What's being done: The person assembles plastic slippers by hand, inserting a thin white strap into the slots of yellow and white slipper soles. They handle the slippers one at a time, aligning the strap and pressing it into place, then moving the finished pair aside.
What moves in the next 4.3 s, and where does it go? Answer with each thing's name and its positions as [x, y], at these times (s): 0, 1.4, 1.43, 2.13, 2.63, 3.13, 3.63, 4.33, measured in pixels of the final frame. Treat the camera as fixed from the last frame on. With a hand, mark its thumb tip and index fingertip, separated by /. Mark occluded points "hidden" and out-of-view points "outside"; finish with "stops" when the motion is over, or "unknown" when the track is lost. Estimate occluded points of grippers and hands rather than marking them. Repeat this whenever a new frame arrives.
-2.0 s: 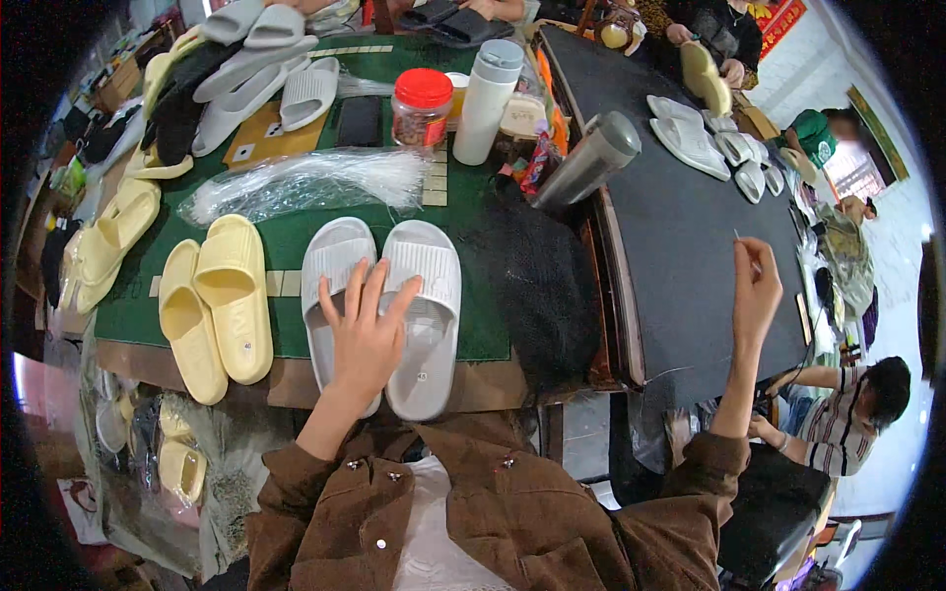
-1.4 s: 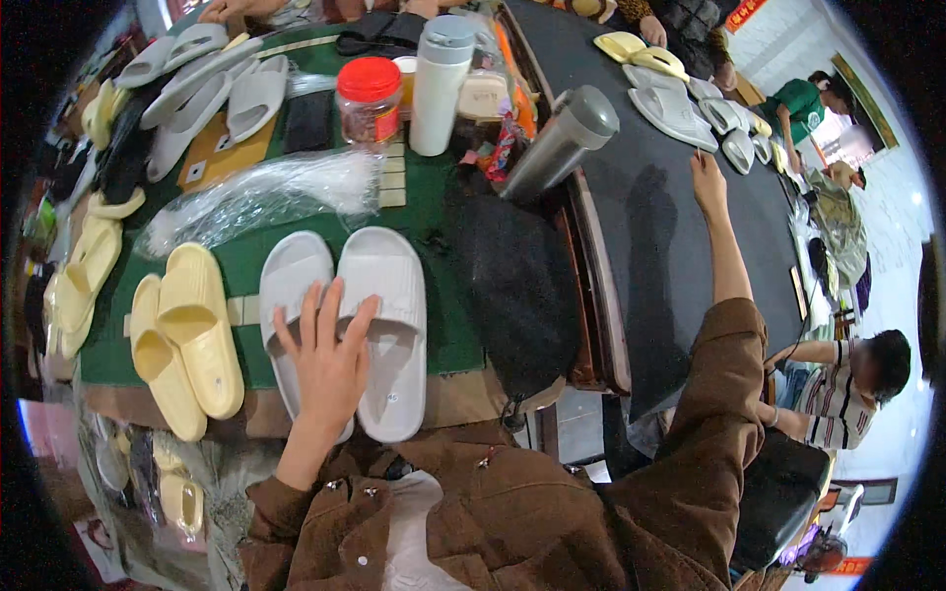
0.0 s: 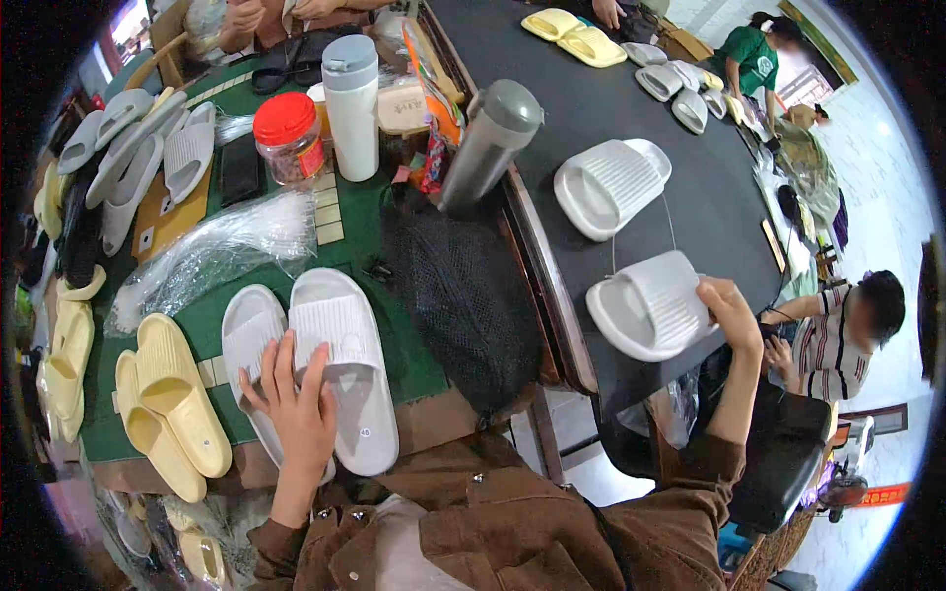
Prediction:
light grey slipper: [257, 352] [257, 352] [257, 352] [257, 352] [271, 367] [199, 394] [139, 398] [140, 419]
light grey slipper: [343, 368] [343, 368] [343, 368] [343, 368] [362, 412] [261, 396] [187, 388] [179, 410]
light grey slipper: [649, 306] [629, 308] [625, 308] [576, 352] [350, 415] [311, 417] [282, 388] [262, 397]
light grey slipper: [612, 186] [618, 219] [613, 217] [627, 271] [439, 287] [357, 328] [347, 337] [332, 365]
thin white plastic tie: [668, 219] hidden hidden hidden [588, 378] [510, 361] [460, 350] hidden
left hand: [317, 389]/[319, 348] [326, 381]/[326, 341] [327, 381]/[327, 340] [329, 406]/[319, 366] [345, 400]/[323, 367] [253, 420]/[238, 391] [171, 420]/[161, 394] [309, 361]/[277, 315]
right hand: [694, 280]/[687, 303] [675, 269]/[662, 243] [673, 266]/[660, 240] [624, 311]/[640, 313] [445, 357]/[448, 339] [348, 367]/[356, 348] [311, 352]/[331, 337] [361, 368]/[342, 338]

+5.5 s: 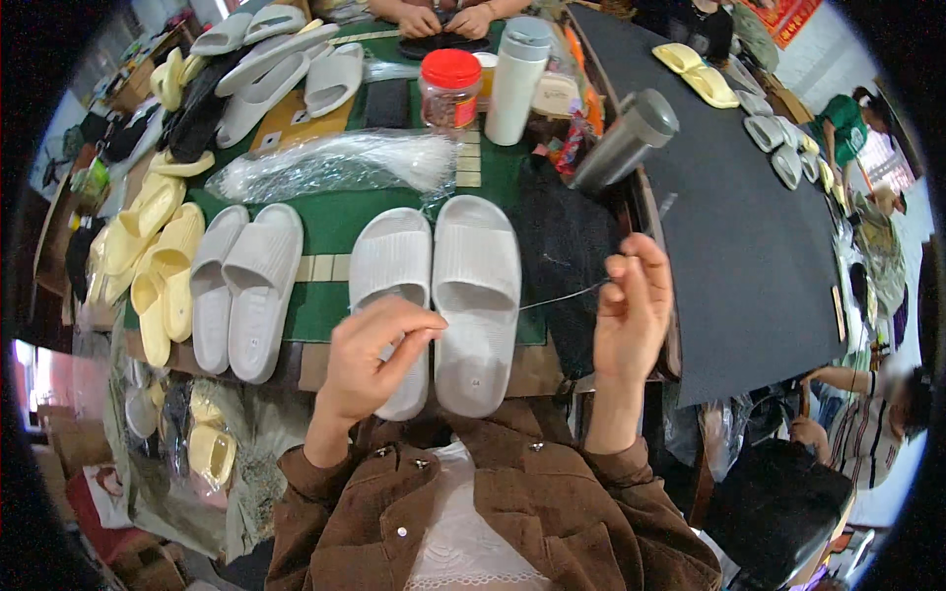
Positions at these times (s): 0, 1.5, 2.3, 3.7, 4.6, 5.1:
thin white plastic tie: [540, 303] [466, 460] [441, 325] [446, 314] hidden hidden
left hand: [422, 333]/[436, 326] [388, 421]/[391, 412] [436, 343]/[404, 281] [459, 314]/[424, 301] stops
right hand: [627, 263]/[634, 237] [511, 405]/[485, 392] [478, 326]/[465, 307] [476, 318]/[456, 283] [477, 209]/[503, 209] [448, 202]/[456, 196]

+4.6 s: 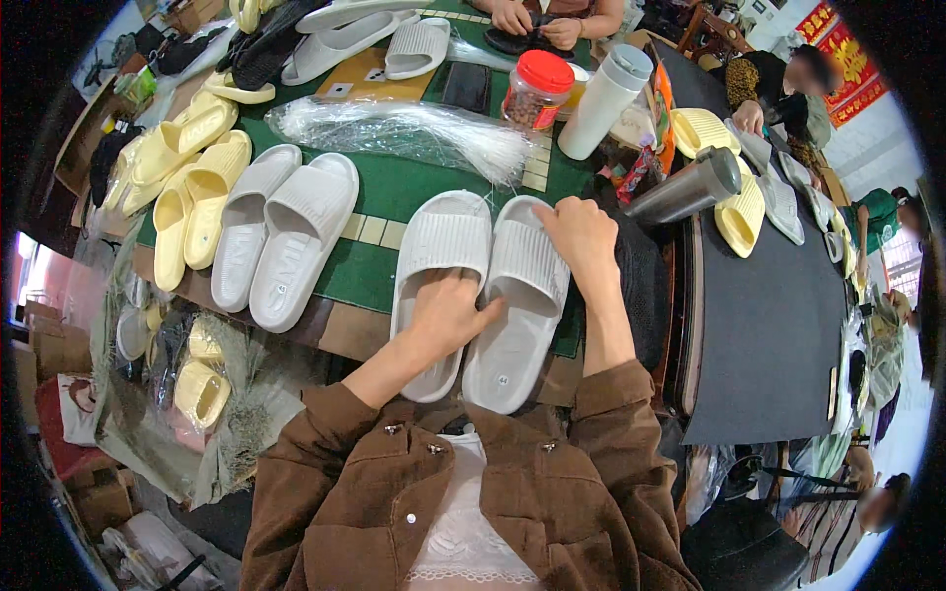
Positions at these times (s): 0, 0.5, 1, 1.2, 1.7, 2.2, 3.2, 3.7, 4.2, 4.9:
thin white plastic tie: hidden hidden hidden hidden [494, 194] [497, 199] [510, 206] stops
left hand: [500, 305]/[467, 283] [502, 302]/[468, 282] [499, 301]/[468, 285] [496, 303]/[467, 275] [482, 212]/[485, 190] [498, 207]/[493, 196] [504, 212]/[500, 208] [502, 211]/[502, 207] [503, 214]/[504, 208] [500, 211]/[497, 209]
right hand: [538, 212]/[561, 218] [516, 198]/[523, 194] [458, 204]/[460, 200] [473, 198]/[473, 195] [507, 196]/[503, 187] [512, 209]/[505, 199] [517, 214]/[517, 205] [512, 217]/[517, 207] stops

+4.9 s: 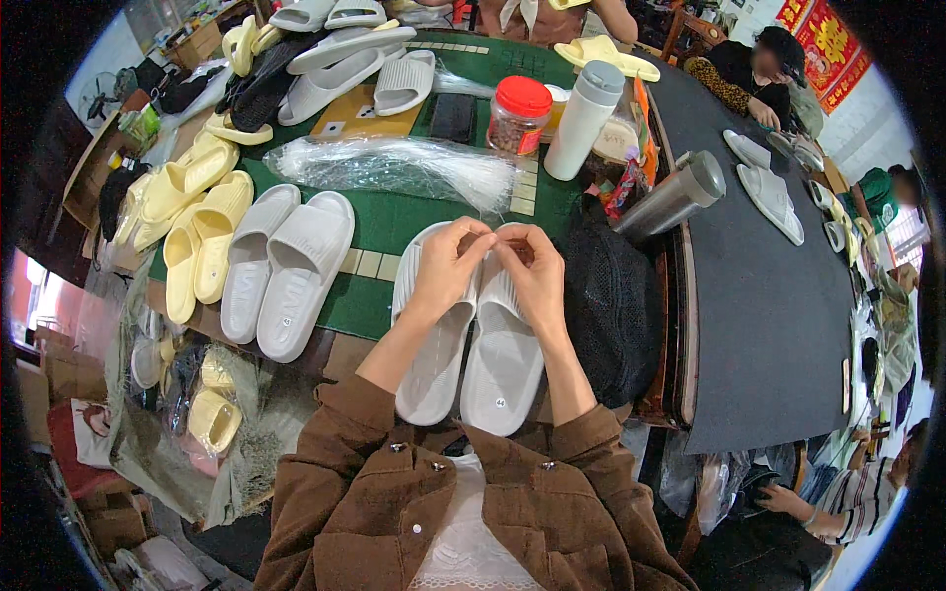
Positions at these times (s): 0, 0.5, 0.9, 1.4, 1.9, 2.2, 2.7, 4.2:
right hand: [498, 243]/[499, 237] [521, 234]/[521, 228] [513, 238]/[513, 233] [536, 228]/[532, 226] [519, 232]/[517, 225] [503, 245]/[503, 235] [516, 234]/[515, 228] [506, 241]/[500, 228]

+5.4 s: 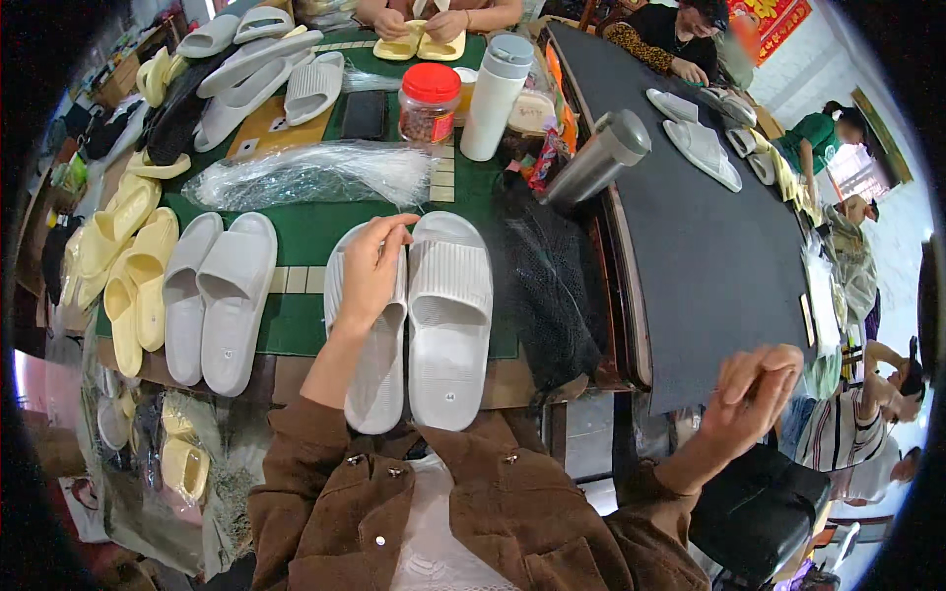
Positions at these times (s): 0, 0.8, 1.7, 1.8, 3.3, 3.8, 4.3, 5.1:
light grey slipper: [370, 328] [370, 328] [370, 328] [370, 328] [366, 310] [372, 314] [305, 309] [97, 283]
light grey slipper: [448, 318] [448, 318] [448, 318] [448, 318] [459, 302] [456, 300] [411, 299] [141, 252]
light grey slipper: [702, 152] [702, 152] [687, 173] [689, 178] [683, 295] [673, 322] stops
light grey slipper: [673, 106] [673, 106] [673, 106] [673, 106] [676, 223] [697, 280] stops
thin white plastic tie: [415, 225] [417, 231] [408, 244] [409, 244] hidden hidden hidden hidden
left hand: [402, 229]/[412, 223] [403, 237]/[412, 230] [395, 249]/[406, 242] [392, 249]/[403, 242] [436, 373]/[437, 322] [450, 338]/[429, 291] [379, 314]/[366, 278] [127, 278]/[119, 256]
right hand: [787, 360]/[767, 357] [729, 190]/[725, 187] [709, 195]/[710, 208] [706, 203]/[708, 216] [710, 254]/[714, 227] [706, 313]/[711, 298] stops

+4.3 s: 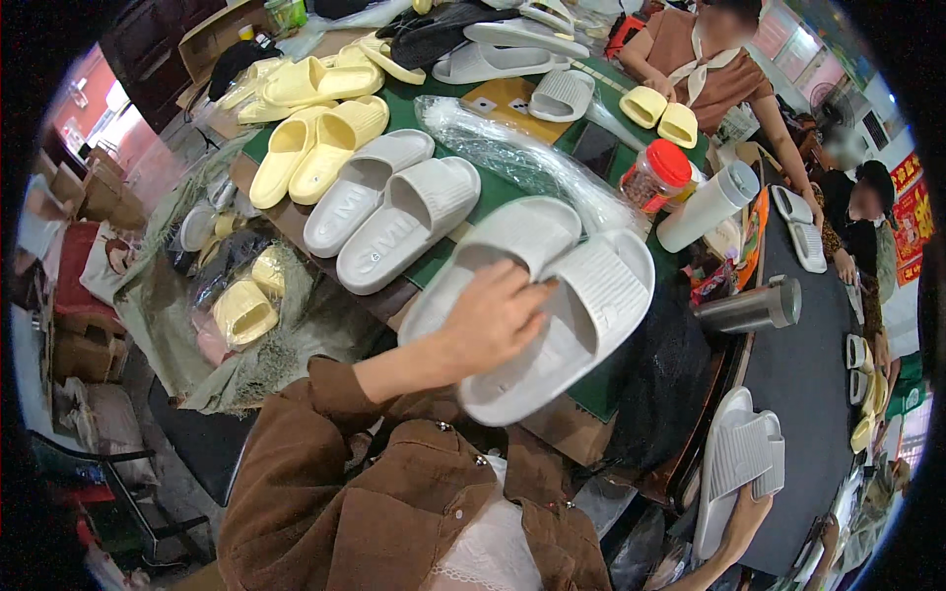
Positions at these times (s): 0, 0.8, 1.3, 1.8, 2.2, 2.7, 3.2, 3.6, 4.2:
light grey slipper: [488, 273] [279, 111] [280, 113] [287, 108] stops
light grey slipper: [569, 325] [337, 118] stops
light grey slipper: [729, 468] [727, 470] [696, 447] [547, 357] [529, 315] [518, 318] stops
light grey slipper: [767, 451] [768, 453] [753, 433] [643, 339] [623, 320] [592, 337] stops
left hand: [540, 319]/[550, 284] [309, 129]/[313, 106] [311, 125]/[312, 96] [442, 210]/[462, 183] [482, 247]/[506, 224] [528, 301]/[538, 262] [566, 314]/[587, 277] [575, 320]/[596, 295] [574, 314]/[598, 295]
right hand: [751, 476]/[761, 470] [751, 480]/[759, 478] [725, 466]/[738, 457] [597, 363]/[607, 345] [573, 319]/[585, 315] [551, 326]/[562, 329] [601, 346]/[596, 325] [693, 309]/[704, 277] [647, 239]/[634, 233]

